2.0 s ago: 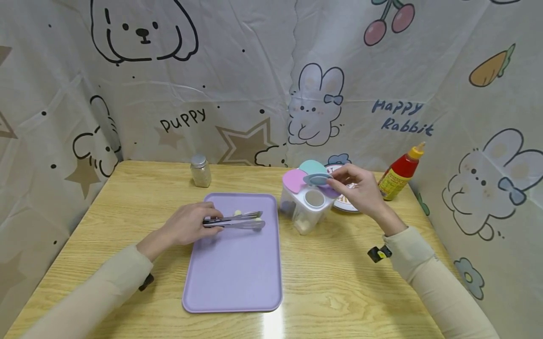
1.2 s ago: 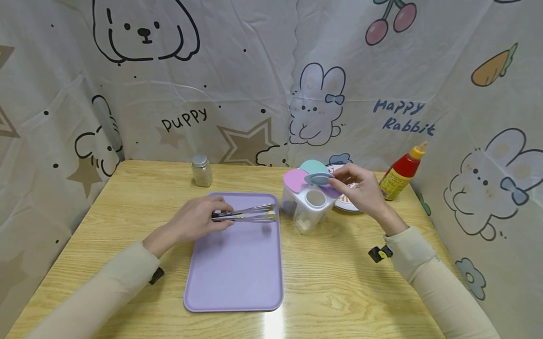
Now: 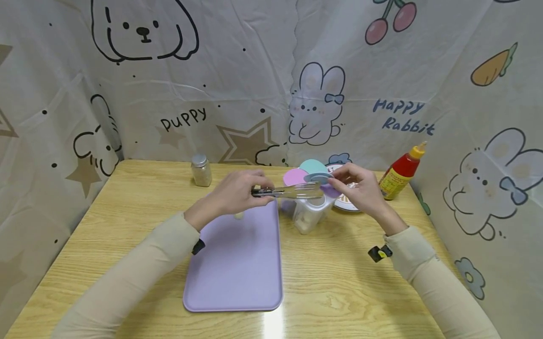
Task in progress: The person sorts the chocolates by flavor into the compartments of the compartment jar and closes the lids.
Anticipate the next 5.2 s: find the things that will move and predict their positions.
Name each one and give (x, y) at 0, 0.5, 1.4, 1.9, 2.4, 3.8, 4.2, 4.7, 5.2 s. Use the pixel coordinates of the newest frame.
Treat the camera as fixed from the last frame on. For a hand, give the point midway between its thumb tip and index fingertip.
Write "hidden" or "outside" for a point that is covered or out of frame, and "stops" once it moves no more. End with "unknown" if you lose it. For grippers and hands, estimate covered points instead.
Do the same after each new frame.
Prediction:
metal tongs: (286, 191) (271, 196) (218, 206) (215, 214) (214, 215) (249, 194) (271, 195) (286, 192) (289, 193)
pale yellow chocolate: (238, 215) (238, 215) (238, 215) (238, 215) (238, 212) (279, 191) (302, 193) (315, 191) hidden
left hand: (272, 196) (259, 200) (210, 212) (207, 219) (208, 220) (239, 200) (260, 200) (274, 197) (276, 197)

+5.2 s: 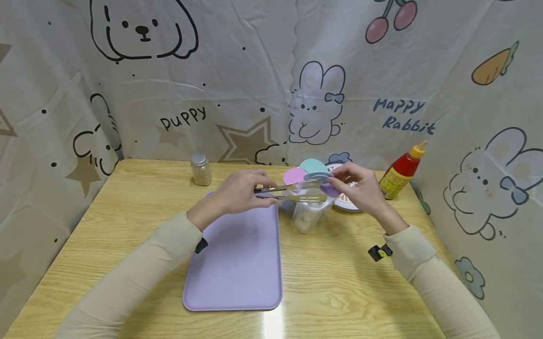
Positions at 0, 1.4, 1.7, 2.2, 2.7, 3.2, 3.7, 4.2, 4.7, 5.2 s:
metal tongs: (288, 192) (196, 197) (176, 200) (163, 207) (159, 215) (156, 217) stops
light blue jar lid: (317, 177) (318, 178) (317, 178) (318, 178) (317, 179) (317, 180) (317, 180) (317, 181) (316, 193) (315, 195)
left hand: (275, 196) (191, 204) (173, 206) (161, 213) (164, 212) (217, 188) (284, 184) (307, 183) (307, 198) (307, 202)
right hand: (329, 180) (329, 179) (329, 180) (329, 180) (328, 180) (328, 181) (328, 181) (327, 185) (322, 201) (319, 206)

